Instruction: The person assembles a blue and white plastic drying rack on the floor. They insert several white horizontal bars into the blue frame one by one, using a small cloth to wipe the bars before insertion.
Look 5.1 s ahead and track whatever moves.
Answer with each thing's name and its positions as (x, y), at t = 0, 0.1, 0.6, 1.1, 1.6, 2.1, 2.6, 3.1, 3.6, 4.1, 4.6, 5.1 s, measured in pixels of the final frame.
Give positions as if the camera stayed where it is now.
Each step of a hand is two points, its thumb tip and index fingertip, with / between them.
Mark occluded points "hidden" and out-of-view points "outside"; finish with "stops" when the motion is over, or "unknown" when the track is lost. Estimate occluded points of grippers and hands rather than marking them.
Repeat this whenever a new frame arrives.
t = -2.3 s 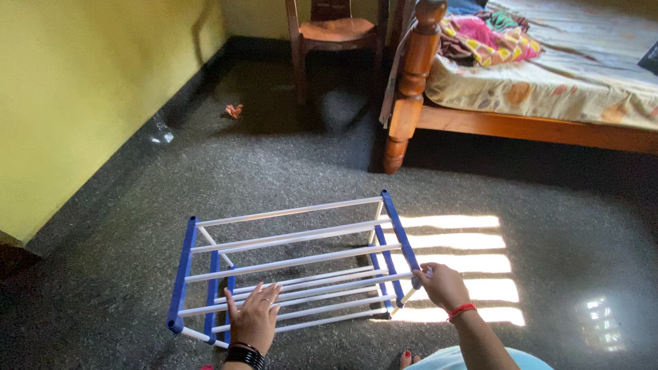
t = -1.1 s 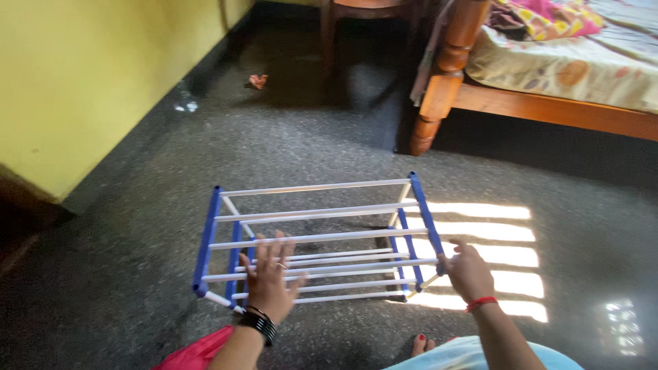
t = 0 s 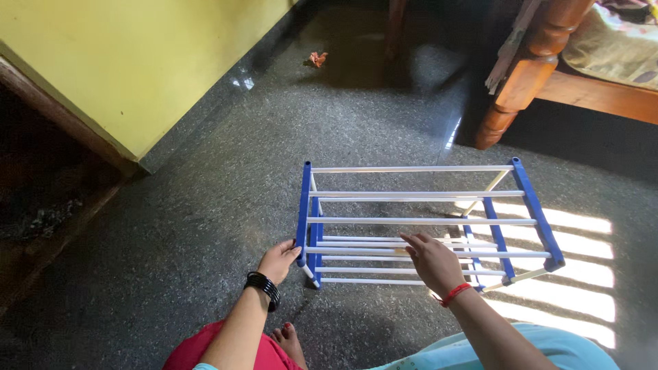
blue and white plastic rack: (411, 222) (411, 222) (410, 222) (409, 220) (409, 221) (410, 221) (409, 223) (384, 224) (378, 223) stops
white plastic rod: (428, 253) (427, 252) (426, 251) (425, 249) (425, 251) (424, 252) (422, 253) (381, 252) (372, 251) stops
left hand: (299, 248)/(302, 240) (297, 247)/(302, 244) (291, 245)/(296, 243) (291, 243)/(296, 241) (297, 248)/(296, 239) (293, 247)/(295, 240) (285, 245)/(293, 241) (256, 228)/(256, 239) (367, 242)/(365, 253) (374, 246)/(379, 250) (373, 246)/(378, 251) (376, 242)/(384, 247)
right hand: (405, 248)/(400, 235) (400, 252)/(398, 244) (402, 254)/(403, 250) (401, 252)/(402, 248) (399, 254)/(396, 247) (399, 254)/(396, 248) (397, 255)/(392, 249) (510, 248)/(514, 239) (510, 257)/(509, 258) (515, 257)/(503, 261) (514, 256)/(502, 260) (508, 254)/(507, 252)

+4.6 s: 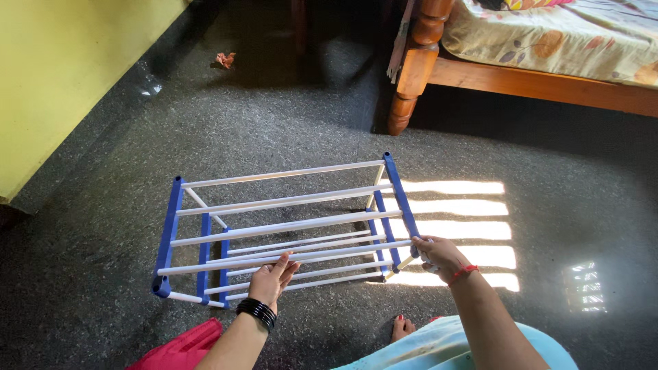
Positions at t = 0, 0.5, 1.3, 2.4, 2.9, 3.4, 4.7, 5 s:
white plastic rod: (287, 258) (286, 258) (285, 259) (284, 259) (283, 260) (283, 260) (273, 258) (307, 262)
small white cloth: hidden hidden hidden hidden hidden hidden (368, 254) (338, 266)
left hand: (285, 256)/(294, 258) (284, 252)/(296, 255) (284, 253)/(294, 256) (307, 267)/(312, 248) (297, 264)/(313, 250) (296, 264)/(311, 250) (267, 270)/(268, 246) (310, 282)/(306, 255)
right hand: (416, 238)/(409, 243) (411, 238)/(412, 235) (407, 243)/(406, 243) (403, 249)/(400, 244) (402, 246)/(401, 245) (401, 247)/(400, 245) (375, 259)/(358, 237) (349, 269)/(342, 252)

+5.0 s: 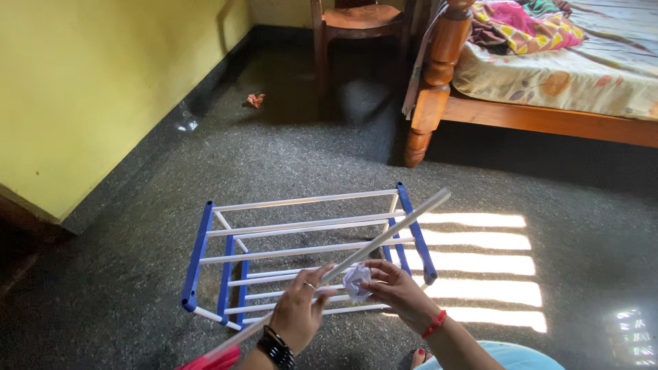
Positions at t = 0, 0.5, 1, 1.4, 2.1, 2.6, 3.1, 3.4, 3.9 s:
white plastic rod: (329, 275) (338, 276) (312, 230) (343, 231) (302, 288) (303, 291) (303, 286) (296, 282) (306, 284)
small white cloth: (357, 282) (342, 292) (341, 274) (352, 289) (353, 269) (351, 293) (365, 301) (395, 296) (364, 300)
left hand: (331, 294)/(328, 269) (333, 292)/(329, 291) (313, 273)/(314, 275) (331, 283)/(335, 273) (323, 294)/(321, 280) (325, 297)/(330, 287) (319, 295)/(324, 288) (309, 290)/(311, 281) (319, 289)/(324, 286)
right hand: (367, 284)/(360, 269) (349, 295)/(344, 273) (361, 279)/(352, 265) (350, 287)/(343, 280) (339, 298)/(336, 287) (350, 304)/(344, 286) (361, 304)/(357, 293) (394, 301)/(387, 288) (360, 303)/(357, 292)

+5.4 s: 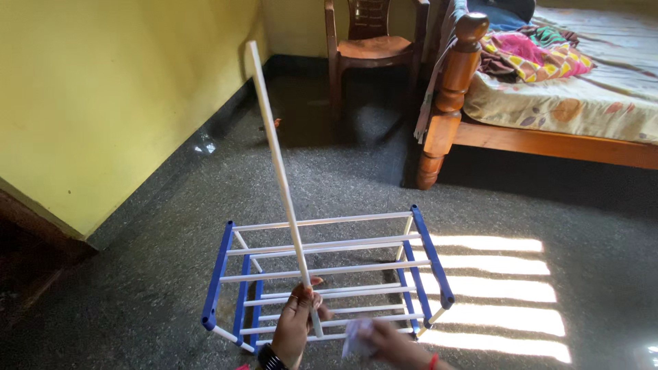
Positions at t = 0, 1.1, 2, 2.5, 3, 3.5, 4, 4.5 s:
white plastic rod: (289, 206) (421, 258) (426, 258) (429, 275) (399, 284) (409, 282) (423, 268) (427, 240)
small white cloth: (357, 336) (408, 272) (411, 271) (476, 248) (525, 247) (492, 253) (447, 255) (376, 287)
left hand: (306, 292)/(321, 285) (355, 340)/(369, 344) (340, 335)/(350, 335) (327, 333)/(335, 331) (288, 322)/(293, 305) (302, 328)/(307, 315) (327, 328)/(329, 314) (355, 318)/(354, 306)
right hand: (364, 328)/(356, 330) (418, 275)/(405, 273) (417, 274)/(405, 268) (484, 249)/(468, 241) (535, 253)/(517, 244) (503, 258)/(486, 244) (451, 260)/(438, 248) (381, 291)/(372, 287)

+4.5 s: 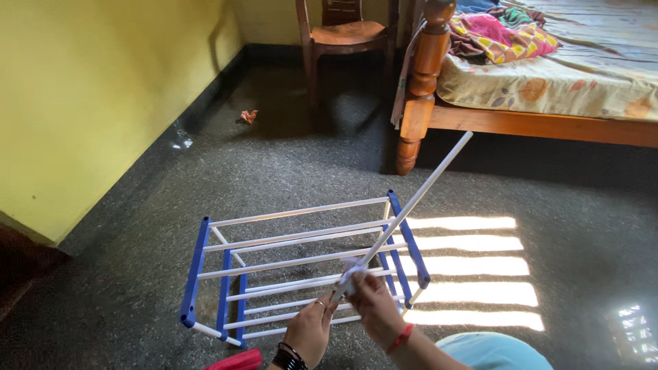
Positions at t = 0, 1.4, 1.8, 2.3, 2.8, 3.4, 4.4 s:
white plastic rod: (396, 223) (378, 261) (392, 248) (402, 239) (402, 238) (382, 222) (280, 221)
small white cloth: (352, 273) (475, 217) (395, 243) (399, 244) (388, 250) (348, 282) (321, 332)
left hand: (332, 305)/(331, 294) (273, 308)/(273, 305) (309, 316)/(321, 334) (313, 321)/(318, 334) (320, 323)/(312, 318) (334, 332)/(333, 334) (310, 297)/(320, 298)
right hand: (356, 277)/(348, 274) (482, 221)/(468, 212) (400, 245)/(388, 240) (402, 244)/(391, 238) (391, 251)/(381, 248) (352, 285)/(343, 283) (326, 338)/(321, 335)

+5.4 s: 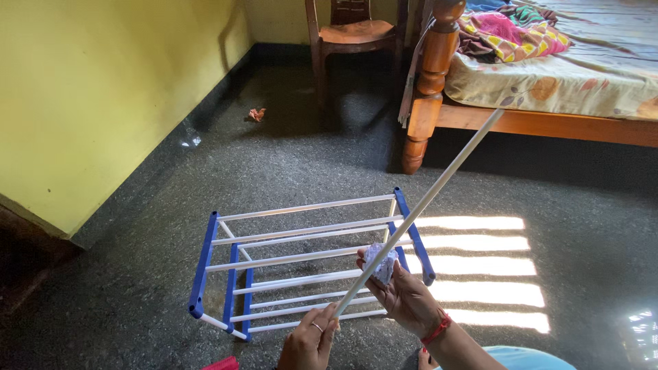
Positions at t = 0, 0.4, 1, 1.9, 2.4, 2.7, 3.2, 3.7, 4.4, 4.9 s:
white plastic rod: (408, 221) (403, 232) (411, 245) (386, 259) (401, 251) (406, 240) (405, 240) (408, 217) (297, 236) (174, 208)
small white cloth: (379, 263) (377, 264) (409, 247) (494, 220) (441, 229) (407, 240) (429, 230) (364, 266) (329, 320) (346, 330)
left hand: (335, 324)/(334, 307) (335, 325)/(333, 308) (317, 313)/(321, 292) (281, 307)/(288, 289) (306, 313)/(313, 297) (318, 302)/(321, 289) (300, 298)/(305, 288) (326, 307)/(334, 301) (316, 287)/(321, 277) (227, 262)/(235, 249)
right hand: (395, 263)/(369, 254) (385, 269)/(373, 263) (416, 246)/(404, 243) (504, 222)/(488, 217) (446, 232)/(435, 226) (410, 244)/(402, 240) (432, 232)/(421, 228) (367, 268)/(359, 264) (329, 327)/(324, 321) (343, 332)/(339, 329)

